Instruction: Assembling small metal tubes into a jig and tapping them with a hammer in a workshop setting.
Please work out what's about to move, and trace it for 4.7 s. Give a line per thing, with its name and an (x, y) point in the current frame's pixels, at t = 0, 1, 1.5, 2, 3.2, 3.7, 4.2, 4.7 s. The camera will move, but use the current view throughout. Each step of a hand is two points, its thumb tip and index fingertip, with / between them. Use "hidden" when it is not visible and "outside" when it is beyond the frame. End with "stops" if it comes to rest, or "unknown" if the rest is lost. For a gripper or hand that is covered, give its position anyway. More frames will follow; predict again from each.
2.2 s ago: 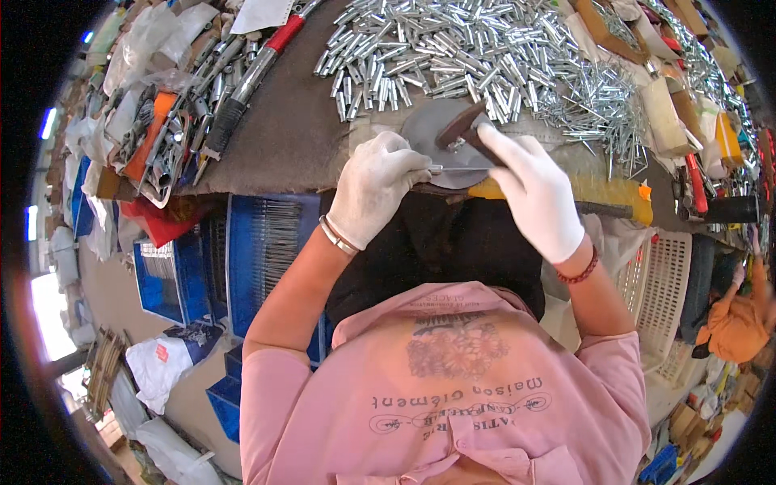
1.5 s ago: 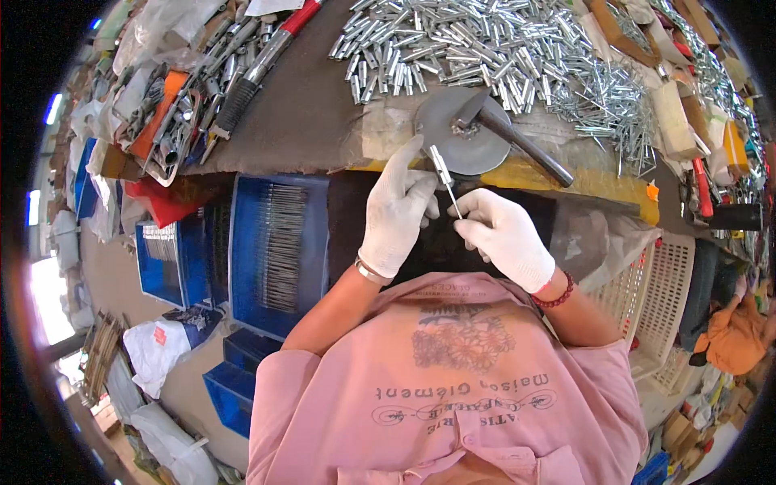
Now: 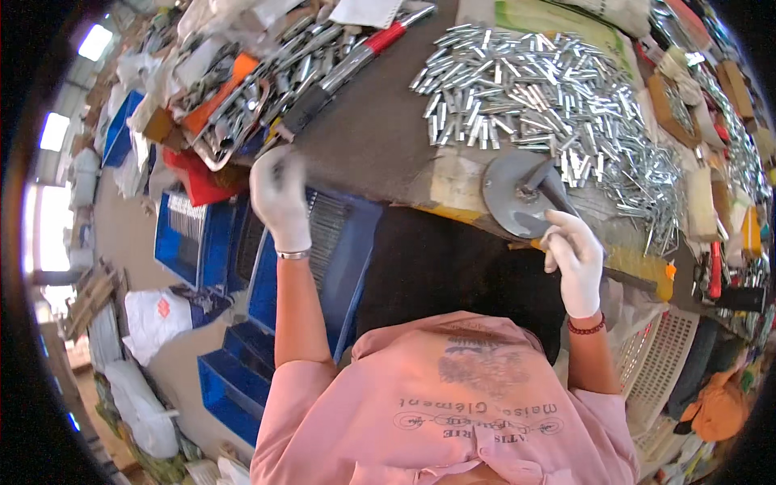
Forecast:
small bunch of metal tubes: hidden (451, 152) (468, 146) stops
short silver metal tube: hidden hidden hidden (460, 155) (459, 156) (458, 157) (455, 160) (489, 207)
thin metal rod: hidden hidden hidden hidden hidden hidden (604, 190) (513, 213)
left hand: (297, 159)/(288, 151) (447, 157)/(448, 139) (481, 128)/(474, 120) (462, 158)/(457, 151) (454, 159)/(457, 152) (454, 162)/(455, 153) (448, 162)/(453, 152) (483, 213)/(486, 203)
right hand: (553, 237)/(545, 214) (535, 240)/(527, 222) (534, 239)/(525, 221) (549, 175)/(545, 164) (503, 132)/(507, 130) (591, 197)/(590, 191) (617, 195)/(616, 191) (530, 220)/(528, 218)

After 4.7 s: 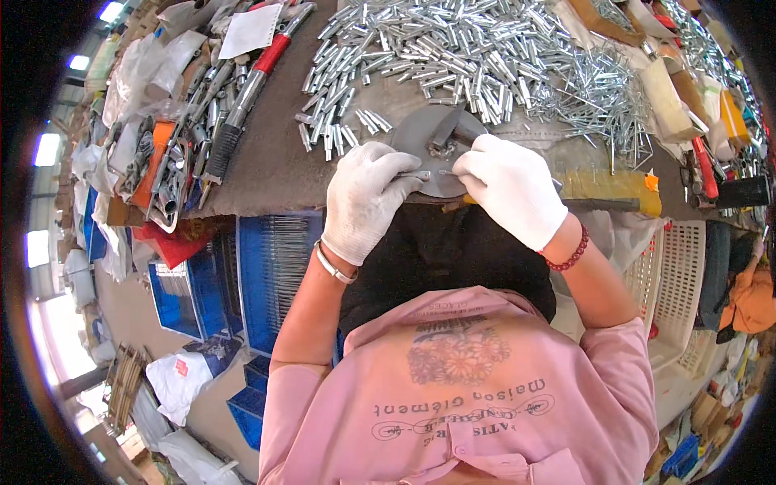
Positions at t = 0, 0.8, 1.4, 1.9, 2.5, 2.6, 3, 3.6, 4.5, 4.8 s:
hammer with dark handle: (464, 133) (464, 133) (464, 133) (464, 133) (464, 133) (464, 133) (478, 161) (480, 137) stops
short silver metal tube: (417, 176) (424, 179) (424, 182) (430, 179) (427, 174) (432, 178) (432, 177) (431, 179) (409, 188) (339, 200)
thin metal rod: (445, 173) (443, 178) (457, 178) (468, 176) (468, 176) (467, 176) (467, 176) (468, 175) (428, 225) (370, 243)
thin metal rod: hidden hidden (528, 126) (507, 132) (437, 174) (448, 176) (467, 175) (468, 174) (428, 225) (370, 243)
left hand: (412, 184)/(411, 173) (416, 187)/(413, 179) (421, 188)/(419, 182) (422, 192)/(419, 184) (424, 186)/(421, 180) (423, 186)/(420, 182) (426, 186)/(420, 179) (424, 191)/(418, 181) (416, 213)/(398, 177) (350, 222)/(332, 198)
right hand: (466, 175)/(464, 173) (464, 180)/(461, 178) (542, 132)/(537, 125) (520, 133)/(522, 133) (454, 181)/(450, 172) (465, 182)/(455, 164) (512, 180)/(490, 150) (503, 158)/(487, 130) (436, 250)/(432, 233) (495, 192)/(482, 158)

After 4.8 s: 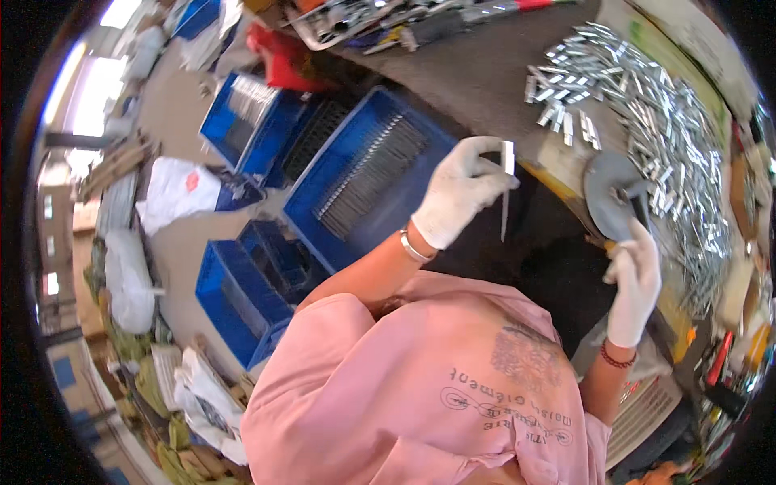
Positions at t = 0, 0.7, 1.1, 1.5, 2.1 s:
left hand: (508, 183)/(498, 149) (385, 157)/(371, 156) (441, 92)/(434, 76) (579, 150)/(581, 146) (553, 136)/(561, 133)
right hand: (618, 253)/(626, 223) (639, 258)/(642, 233) (623, 249)/(623, 226) (600, 236)/(596, 217) (601, 230)/(597, 211)

